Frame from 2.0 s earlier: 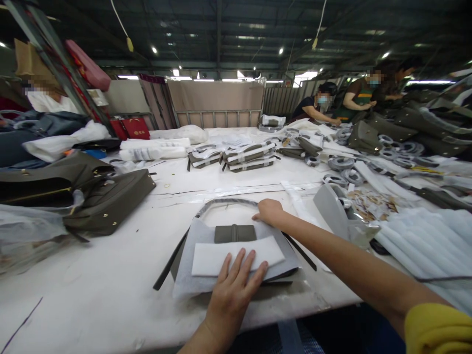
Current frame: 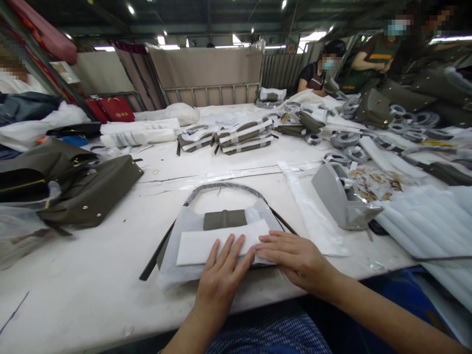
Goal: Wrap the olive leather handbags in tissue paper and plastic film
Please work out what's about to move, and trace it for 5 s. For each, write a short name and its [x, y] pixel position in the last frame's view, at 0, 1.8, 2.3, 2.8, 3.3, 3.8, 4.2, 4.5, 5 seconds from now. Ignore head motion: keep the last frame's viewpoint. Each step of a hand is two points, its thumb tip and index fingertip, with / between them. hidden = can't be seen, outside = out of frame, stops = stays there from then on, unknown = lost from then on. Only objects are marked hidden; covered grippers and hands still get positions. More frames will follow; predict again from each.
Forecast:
narrow white tissue strip: [258, 231] [273, 260] [261, 237] [269, 257] [274, 289] [274, 286] [274, 290] [274, 291] [270, 273]
left hand: [243, 265]/[255, 248] [261, 265]/[267, 253] [262, 261]/[266, 251] [258, 264]/[266, 250] [255, 265]/[268, 250] [255, 268]/[270, 252] [255, 267]/[268, 252] [256, 267]/[268, 252] [258, 271]/[270, 255]

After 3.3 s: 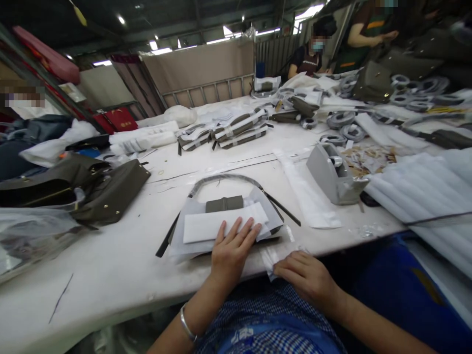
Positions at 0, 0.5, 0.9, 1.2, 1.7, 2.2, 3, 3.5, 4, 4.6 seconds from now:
narrow white tissue strip: [270, 260] [270, 257] [269, 260] [269, 262] [260, 244] [255, 219] [252, 213] [258, 218] stops
right hand: [285, 273]/[275, 274] [281, 262]/[272, 261] [280, 266]/[270, 266] [285, 272]/[272, 274] [277, 243]/[263, 244] [259, 215]/[257, 217] [255, 217]/[259, 216] [340, 164]/[341, 164] unknown

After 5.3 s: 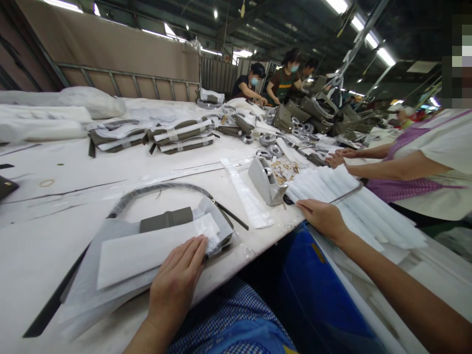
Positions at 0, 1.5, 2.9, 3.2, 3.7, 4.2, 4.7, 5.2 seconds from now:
narrow white tissue strip: [208, 231] [204, 233] [201, 233] [198, 228] [205, 229] stops
piece of clear tape: [296, 205] [214, 252] hidden [207, 237] [208, 233] [206, 228] [210, 237] [210, 238]
left hand: [200, 258]/[208, 239] [210, 264]/[207, 242] [207, 253]/[205, 244] stops
right hand: [299, 206]/[295, 205] [218, 253]/[224, 255] unknown

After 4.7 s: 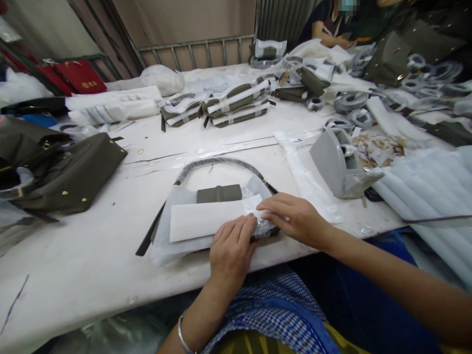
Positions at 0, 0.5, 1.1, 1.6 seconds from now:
olive handbag with tissue and foam padding: [217, 214] [218, 213] [224, 206] [228, 204]
narrow white tissue strip: [254, 208] [256, 208] [261, 195] [265, 191]
piece of clear tape: [260, 222] [259, 221] [265, 205] [271, 200]
left hand: [256, 235]/[254, 216] [256, 235]/[256, 216] [232, 240]/[243, 217] [215, 237]/[224, 221]
right hand: [262, 216]/[255, 209] [262, 233]/[257, 223] [281, 217]/[263, 208] [258, 246]/[259, 235]

